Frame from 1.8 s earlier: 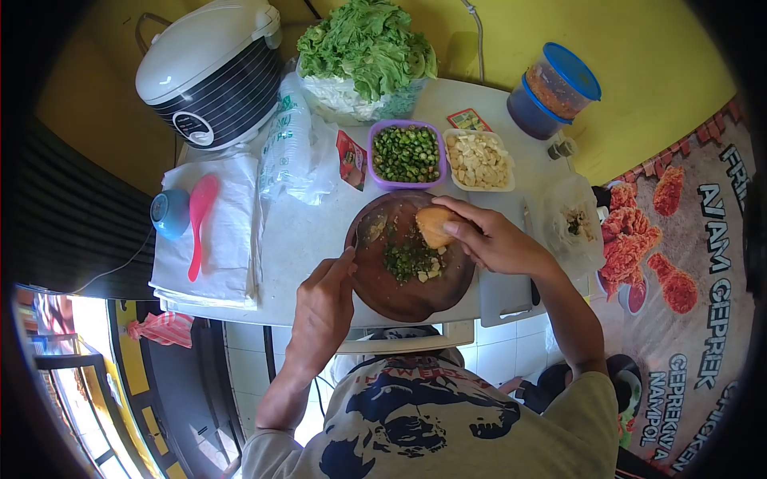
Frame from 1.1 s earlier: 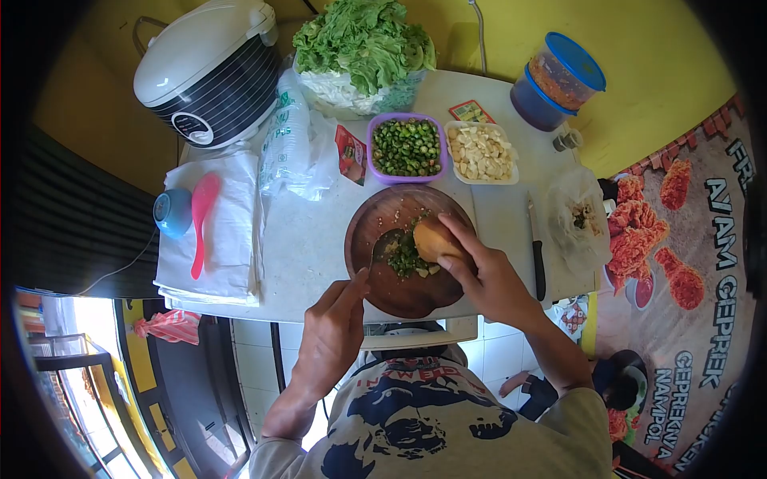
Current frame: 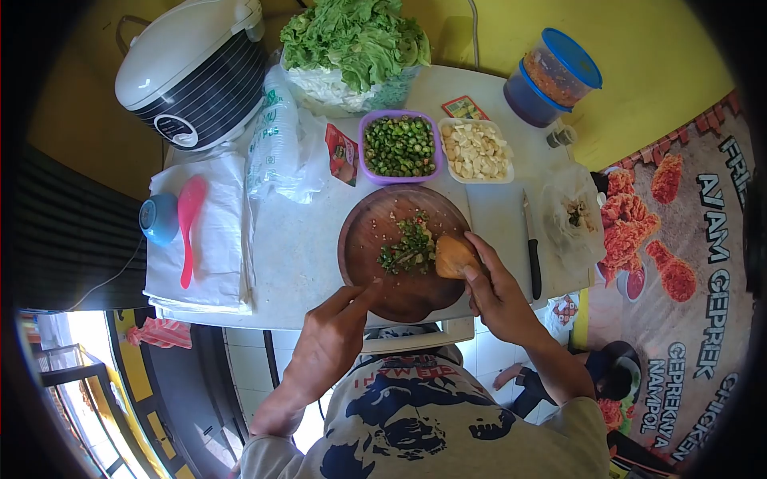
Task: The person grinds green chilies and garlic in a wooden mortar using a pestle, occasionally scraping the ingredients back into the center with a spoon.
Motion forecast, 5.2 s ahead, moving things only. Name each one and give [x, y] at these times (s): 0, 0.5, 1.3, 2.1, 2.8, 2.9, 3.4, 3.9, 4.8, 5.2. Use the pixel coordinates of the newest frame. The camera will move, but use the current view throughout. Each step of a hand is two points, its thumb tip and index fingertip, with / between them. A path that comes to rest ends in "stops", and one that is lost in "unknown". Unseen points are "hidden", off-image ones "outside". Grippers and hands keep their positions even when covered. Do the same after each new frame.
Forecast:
wooden pestle: [455, 257] [416, 251] [448, 238] [409, 238] [448, 215] [454, 219] [410, 226] [416, 226] [403, 233] [405, 234]
metal spoon: [394, 262] [365, 244] [390, 238] [364, 223] [402, 220] [393, 241] [366, 228] stops
left hand: [361, 312]/[379, 282] [337, 292]/[348, 266] [355, 285]/[371, 254] [339, 269]/[347, 243] [366, 266]/[382, 234] [370, 280]/[391, 248] [335, 277]/[345, 251] [340, 276]/[353, 248] [335, 266]/[348, 238] [336, 266]/[347, 242]
right hand: [467, 270]/[466, 235] [430, 276]/[413, 242] [458, 242]/[447, 217] [426, 256]/[407, 223] [459, 217]/[444, 197] [470, 217]/[455, 201] [421, 245]/[409, 210] [424, 226]/[409, 188] [417, 254]/[403, 217] [422, 256]/[405, 218]

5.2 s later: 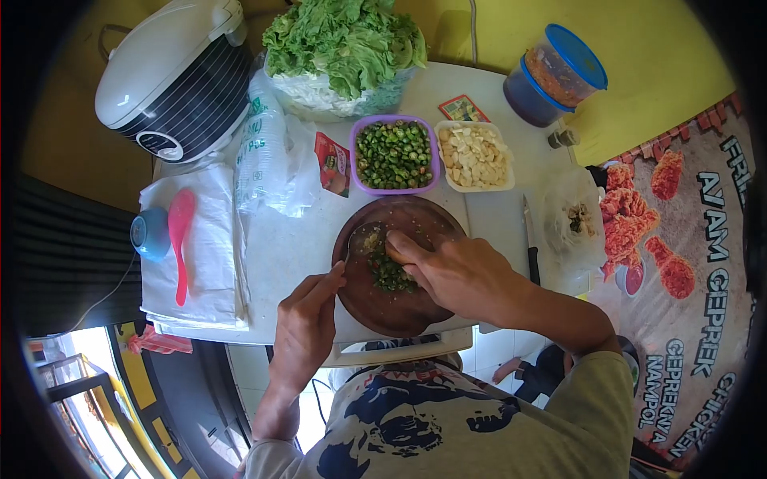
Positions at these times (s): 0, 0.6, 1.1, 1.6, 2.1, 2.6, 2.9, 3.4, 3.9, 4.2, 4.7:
wooden pestle: [401, 250] [443, 241] [401, 260] [415, 250] [420, 236] [392, 242] [399, 244] [401, 259] [391, 296] [399, 269] [394, 255]
metal spoon: [361, 242] [389, 259] [359, 255] [351, 252] [364, 265] [349, 254] [351, 263] [344, 267] [348, 266] [348, 264] [341, 260]
left hand: [330, 286]/[341, 261] [359, 307]/[367, 280] [335, 307]/[344, 278] [330, 304]/[338, 270] [333, 322]/[347, 288] [325, 313]/[334, 280] [325, 317]/[336, 284] [319, 316]/[329, 288] [323, 311]/[333, 283] [324, 311]/[334, 282] [318, 308]/[328, 280]
right hand: [419, 273]/[401, 233] [454, 246]/[443, 226] [412, 274]/[397, 238] [425, 252]/[407, 214] [430, 232]/[418, 212] [402, 262]/[387, 224] [410, 255]/[394, 222] [421, 278]/[387, 241] [412, 321]/[375, 291] [415, 292]/[378, 261] [403, 270]/[383, 232]

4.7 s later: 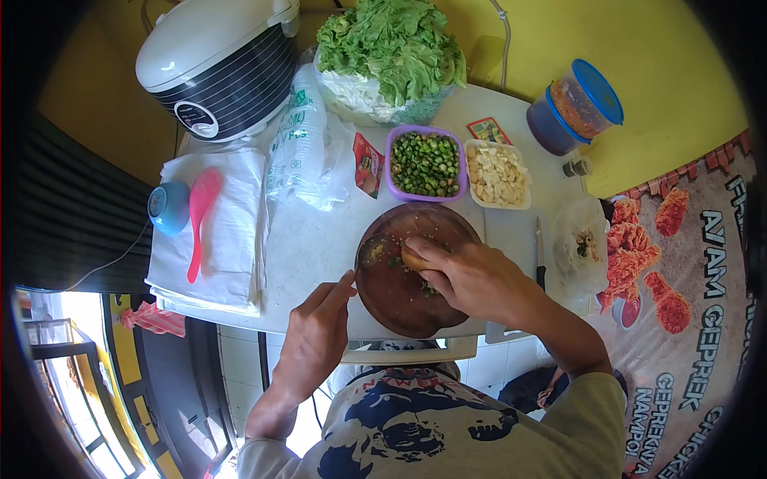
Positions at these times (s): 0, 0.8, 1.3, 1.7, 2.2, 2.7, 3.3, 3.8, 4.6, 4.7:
wooden pestle: [418, 256] [431, 260] [435, 247] [419, 267] [414, 266] [453, 239] [413, 254] [424, 262] [406, 258] [411, 259]
metal spoon: [368, 255] [391, 263] [385, 272] [362, 256] [368, 247] [404, 261] [370, 255] [399, 252] [365, 256] [364, 254]
left hand: [340, 300]/[353, 272] [361, 313]/[374, 285] [357, 325]/[373, 297] [337, 304]/[347, 276] [344, 292]/[355, 263] [373, 311]/[392, 280] [339, 304]/[355, 274] [373, 299]/[388, 270] [336, 306]/[349, 277] [335, 304]/[347, 276]
right hand: [425, 271]/[410, 234] [439, 284]/[430, 244] [445, 251]/[436, 218] [421, 292]/[409, 252] [422, 285]/[410, 252] [465, 237]/[453, 218] [426, 278]/[416, 241] [432, 280]/[419, 243] [423, 279]/[407, 242] [424, 275]/[408, 241]

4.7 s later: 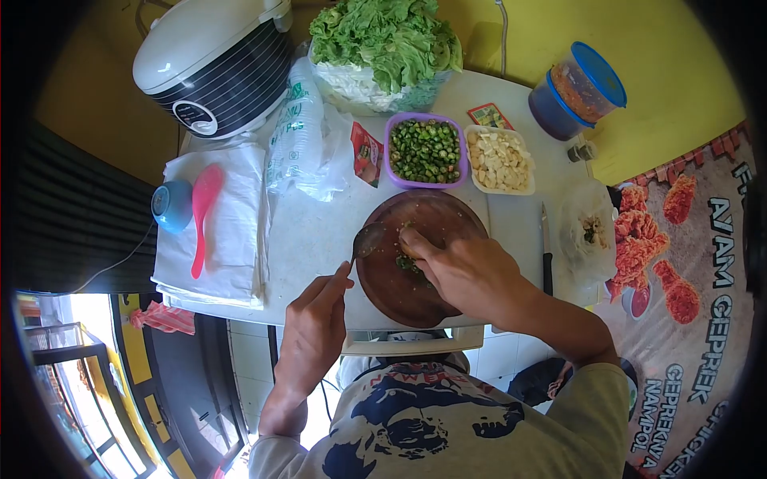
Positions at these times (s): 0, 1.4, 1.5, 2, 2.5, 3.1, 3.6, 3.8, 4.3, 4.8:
wooden pestle: [412, 247] [436, 233] [466, 235] [440, 242] [413, 239] [426, 256] [441, 226] [428, 234] [424, 229] [464, 253]
metal spoon: [364, 243] [384, 227] [401, 234] [390, 278] [370, 251] [398, 246] [397, 242] [370, 246] [375, 221] [383, 239]
left hand: [336, 294]/[348, 265] [355, 271]/[370, 240] [369, 281]/[388, 250] [353, 327]/[374, 299] [340, 297]/[350, 269] [370, 295]/[386, 266] [365, 290]/[381, 262] [341, 295]/[353, 268] [349, 268]/[363, 238] [349, 290]/[365, 257]
right hand: [427, 263]/[409, 229] [444, 237]/[430, 197] [482, 235]/[467, 210] [451, 246]/[444, 221] [425, 258]/[412, 219] [438, 276]/[425, 243] [450, 227]/[440, 210] [434, 242]/[425, 202] [432, 234]/[415, 202] [478, 262]/[470, 235]

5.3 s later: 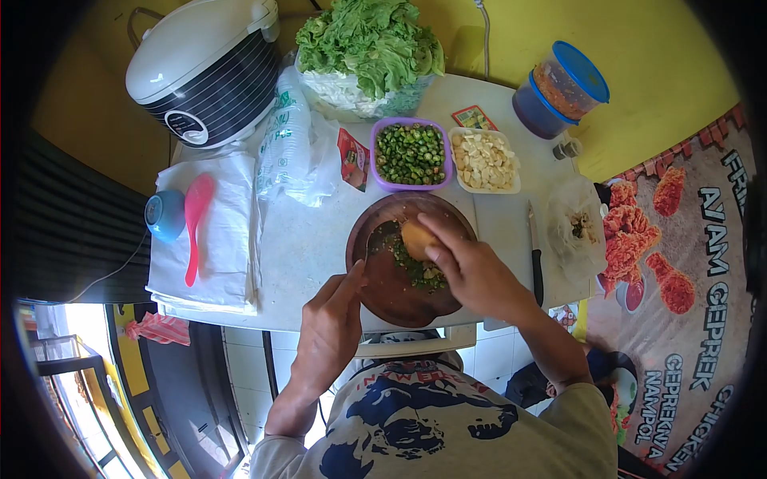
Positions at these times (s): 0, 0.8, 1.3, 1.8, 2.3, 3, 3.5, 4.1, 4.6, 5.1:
wooden pestle: [421, 238] [401, 242] [416, 233] [405, 240] [432, 228] [410, 232] [390, 247] [423, 288] [439, 278] [441, 249]
metal spoon: [378, 241] [363, 237] [372, 243] [366, 226] [376, 242] [372, 249] [361, 235] [368, 238] [359, 237] [390, 250]
left hand: [352, 288]/[363, 263] [341, 286]/[349, 257] [349, 294]/[359, 263] [341, 276]/[351, 247] [350, 293]/[361, 264] [348, 300]/[360, 271] [337, 289]/[346, 258] [344, 287]/[354, 258] [334, 286]/[343, 256] [361, 296]/[375, 267]
right hand: [430, 250]/[423, 210] [413, 258]/[400, 225] [425, 226]/[408, 206] [417, 252]/[403, 226] [443, 221]/[427, 202] [418, 245]/[406, 217] [394, 266]/[386, 235] [429, 317]/[407, 278] [459, 305]/[426, 284] [448, 266]/[445, 219]

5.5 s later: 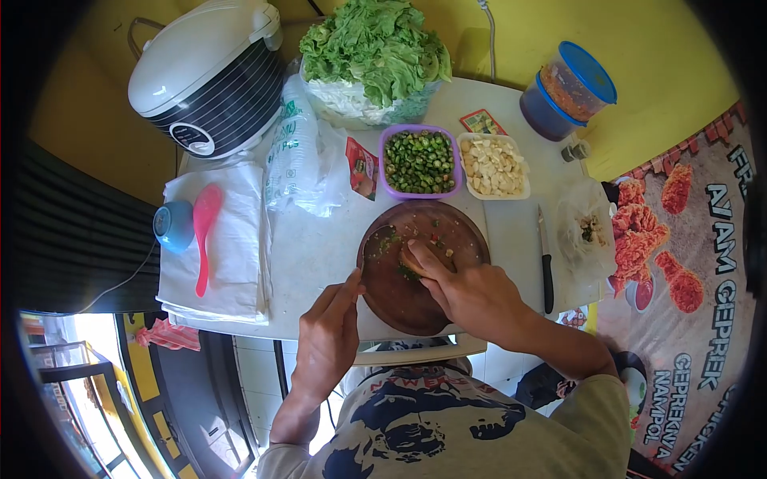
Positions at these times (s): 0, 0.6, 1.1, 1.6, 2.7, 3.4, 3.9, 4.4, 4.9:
wooden pestle: [417, 260] [412, 249] [431, 261] [411, 270] [467, 234] [411, 261] [409, 258] [460, 265] [451, 273]
metal spoon: [375, 248] [374, 251] [393, 265] [358, 254] [423, 249] [367, 252] [373, 248] [410, 251] [404, 270]
left hand: [346, 301]/[357, 269] [344, 303]/[357, 273] [369, 318]/[380, 285] [341, 301]/[347, 274] [387, 283]/[402, 255] [343, 306]/[353, 274] [347, 302]/[354, 273] [383, 299]/[396, 268] [377, 318]/[388, 287]
right hand: [429, 282]/[415, 240] [426, 273]/[409, 239] [435, 289]/[418, 253] [417, 296]/[403, 254] [478, 227]/[467, 212] [417, 286]/[405, 246] [412, 277]/[398, 242] [471, 273]/[466, 245] [462, 281]/[458, 255]

